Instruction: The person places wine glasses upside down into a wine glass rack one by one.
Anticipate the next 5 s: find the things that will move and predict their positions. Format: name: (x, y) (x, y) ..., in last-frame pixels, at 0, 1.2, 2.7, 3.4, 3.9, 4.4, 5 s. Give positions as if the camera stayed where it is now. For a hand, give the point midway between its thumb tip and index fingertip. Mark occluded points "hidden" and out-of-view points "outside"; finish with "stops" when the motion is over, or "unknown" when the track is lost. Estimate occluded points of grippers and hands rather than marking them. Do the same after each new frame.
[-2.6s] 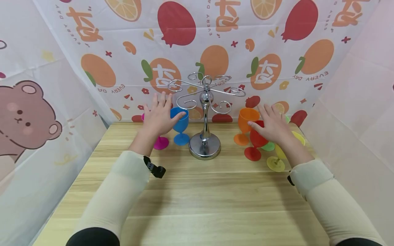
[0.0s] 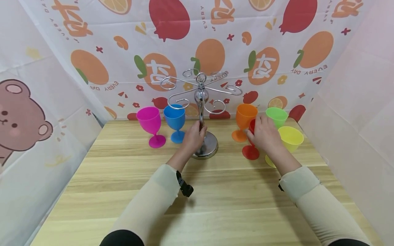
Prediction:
red plastic wine glass: (254, 138) (253, 138) (237, 142) (230, 141) (228, 141) (226, 141) (223, 141)
left hand: (196, 127) (195, 130) (191, 129) (188, 134) (194, 141) (212, 146) (217, 145)
right hand: (242, 125) (242, 126) (241, 124) (238, 125) (235, 127) (234, 127) (231, 127)

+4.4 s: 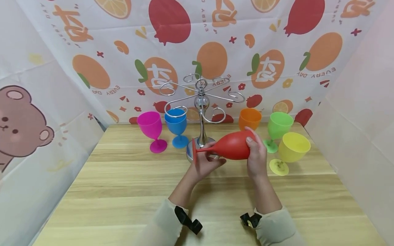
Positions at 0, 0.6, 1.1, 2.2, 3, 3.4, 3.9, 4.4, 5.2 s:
red plastic wine glass: (228, 147) (225, 148) (222, 147) (218, 146) (217, 144) (218, 144) (221, 144) (223, 141) (226, 135)
left hand: (214, 152) (218, 152) (212, 150) (207, 146) (201, 143) (201, 142) (201, 141) (199, 138) (208, 139)
right hand: (237, 132) (233, 133) (230, 135) (225, 144) (219, 148) (216, 150) (214, 149) (217, 147) (220, 141)

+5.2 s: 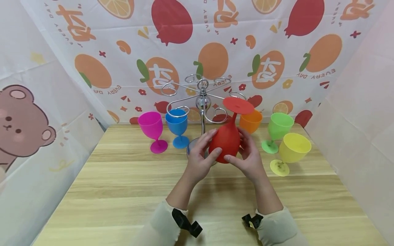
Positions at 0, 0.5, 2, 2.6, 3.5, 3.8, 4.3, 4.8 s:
red plastic wine glass: (228, 135) (227, 131) (221, 127) (216, 126) (211, 128) (210, 129) stops
left hand: (210, 139) (209, 135) (209, 125) (203, 125) (197, 128) (197, 129) (196, 130) (196, 132)
right hand: (221, 141) (221, 137) (214, 133) (210, 133) (204, 136) (204, 136) stops

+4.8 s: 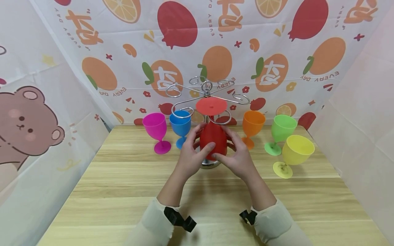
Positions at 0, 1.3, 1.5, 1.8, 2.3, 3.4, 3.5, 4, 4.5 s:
left hand: (200, 133) (206, 138) (207, 138) (208, 137) (207, 137) (206, 135) (206, 135) (204, 134) (194, 129)
right hand: (207, 140) (212, 144) (213, 144) (214, 144) (213, 144) (212, 142) (212, 141) (212, 141) (215, 134)

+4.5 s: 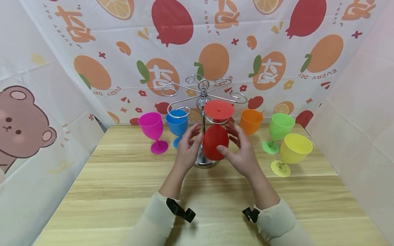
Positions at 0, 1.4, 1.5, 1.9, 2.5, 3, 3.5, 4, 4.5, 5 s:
red plastic wine glass: (216, 135) (237, 128) stops
left hand: (191, 129) (197, 137) (197, 136) (197, 137) (199, 139) (201, 141) stops
right hand: (212, 134) (226, 100) (226, 100) (228, 100) (229, 96) (229, 92) (226, 89) (226, 87) (245, 84) (268, 120)

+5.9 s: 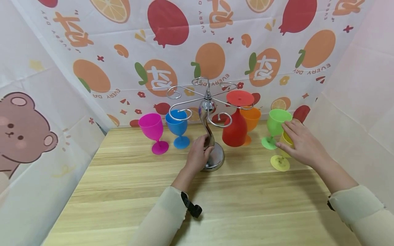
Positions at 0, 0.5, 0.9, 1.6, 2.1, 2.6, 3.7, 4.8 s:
yellow plastic wine glass: (286, 149) (286, 149) (286, 147) (275, 153) (265, 158) (256, 156) (239, 149) (234, 149)
left hand: (202, 141) (202, 141) (202, 142) (202, 141) (201, 141) (195, 139) (217, 155) (219, 150)
right hand: (270, 135) (271, 136) (271, 136) (262, 142) (259, 143) (257, 138) (246, 132) (241, 135)

